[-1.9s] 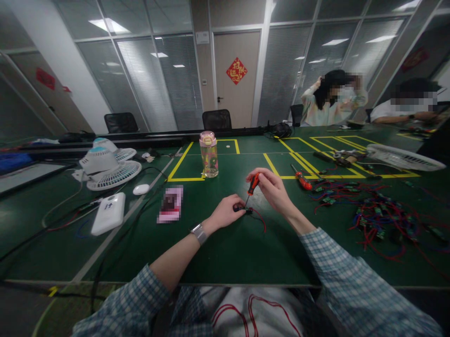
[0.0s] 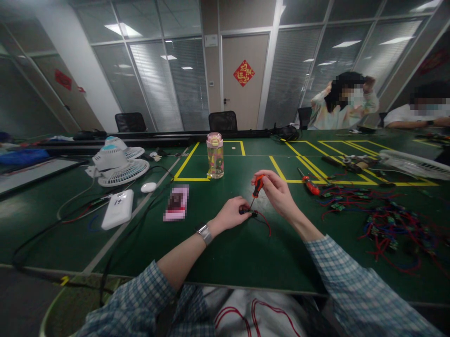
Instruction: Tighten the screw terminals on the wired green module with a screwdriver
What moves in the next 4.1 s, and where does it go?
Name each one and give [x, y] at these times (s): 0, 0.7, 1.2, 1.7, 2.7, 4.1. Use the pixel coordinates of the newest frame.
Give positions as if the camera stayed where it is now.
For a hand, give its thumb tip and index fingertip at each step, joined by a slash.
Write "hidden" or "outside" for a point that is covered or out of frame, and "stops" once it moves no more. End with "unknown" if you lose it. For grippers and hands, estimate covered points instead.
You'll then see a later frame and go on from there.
orange and black screwdriver: [257, 190] [250, 193] [223, 206] [234, 196] [264, 188] [258, 191]
right hand: [263, 178]/[255, 175] [239, 200]/[242, 192] [212, 230]/[217, 212] [228, 203]/[227, 196] [266, 177]/[267, 171] [264, 179]/[258, 174]

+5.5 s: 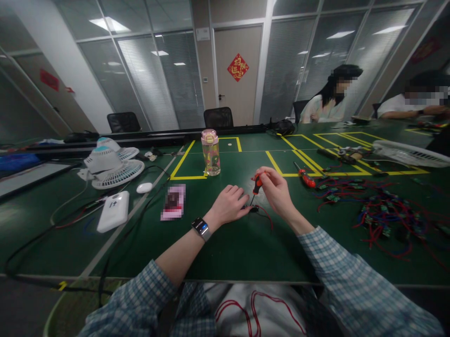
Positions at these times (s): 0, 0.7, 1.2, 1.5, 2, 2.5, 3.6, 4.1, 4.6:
left hand: [252, 207]/[248, 199] [245, 199]/[244, 209] [244, 197]/[241, 207] [245, 201]/[250, 200] [252, 209]/[252, 206] stops

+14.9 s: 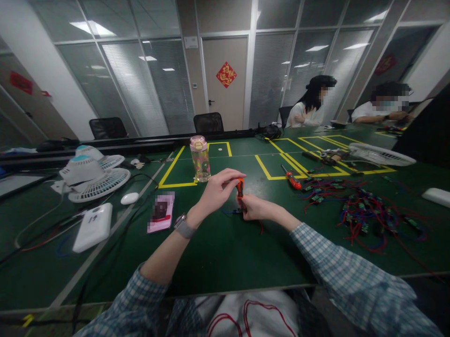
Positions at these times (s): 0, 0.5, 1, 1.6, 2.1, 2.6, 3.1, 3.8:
orange and black screwdriver: [240, 191] [235, 194] [231, 192] [231, 193] [232, 192] [232, 192] [233, 193] [228, 192]
left hand: [238, 180]/[247, 179] [234, 187]/[240, 181] [234, 186]/[237, 181] [235, 187]/[236, 182] [236, 189]/[238, 179] [234, 187]/[237, 178] [234, 189]/[238, 177] [230, 184]/[231, 174]
right hand: [246, 216]/[241, 209] [240, 221]/[234, 212] [239, 222]/[231, 212] [240, 222]/[233, 217] [239, 221]/[234, 217] [239, 219]/[231, 212] [239, 217]/[238, 216] [237, 215]/[235, 216]

